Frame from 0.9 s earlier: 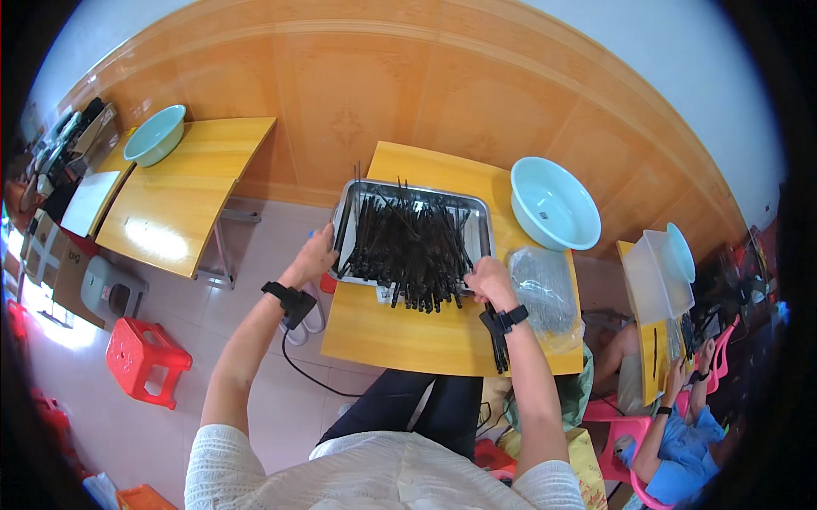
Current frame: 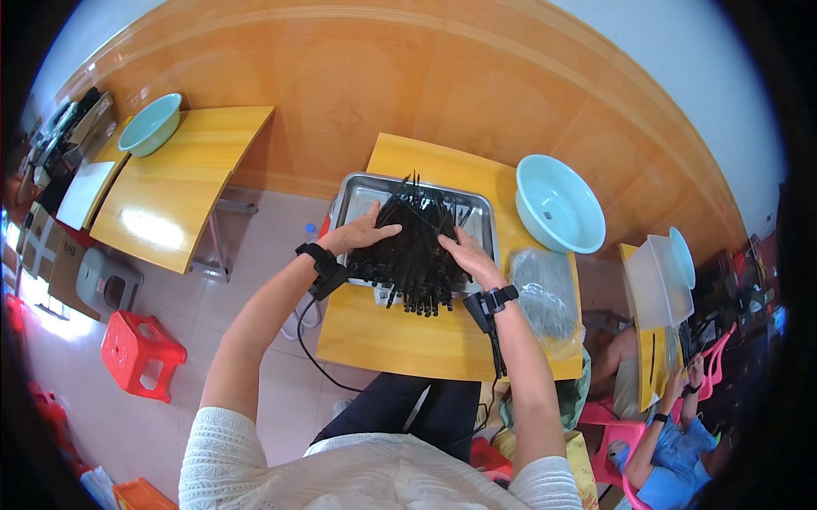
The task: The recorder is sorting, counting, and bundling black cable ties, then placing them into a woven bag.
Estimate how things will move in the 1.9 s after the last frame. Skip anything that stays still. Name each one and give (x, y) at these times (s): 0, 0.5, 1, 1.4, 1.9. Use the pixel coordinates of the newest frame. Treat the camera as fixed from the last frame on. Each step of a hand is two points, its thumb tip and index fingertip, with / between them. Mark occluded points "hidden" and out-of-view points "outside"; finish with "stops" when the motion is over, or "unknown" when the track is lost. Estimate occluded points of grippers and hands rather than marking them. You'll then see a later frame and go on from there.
few loose black cable ties: hidden hidden (498, 234) (470, 251) (483, 254)
left hand: (400, 229)/(374, 202) (373, 224)/(357, 230) (392, 260)/(371, 208) (375, 265)/(351, 211) (335, 227)/(330, 224)
right hand: (439, 241)/(458, 226) (444, 231)/(443, 225) (504, 238)/(504, 225) (474, 283)/(466, 264) (391, 308)/(384, 270)

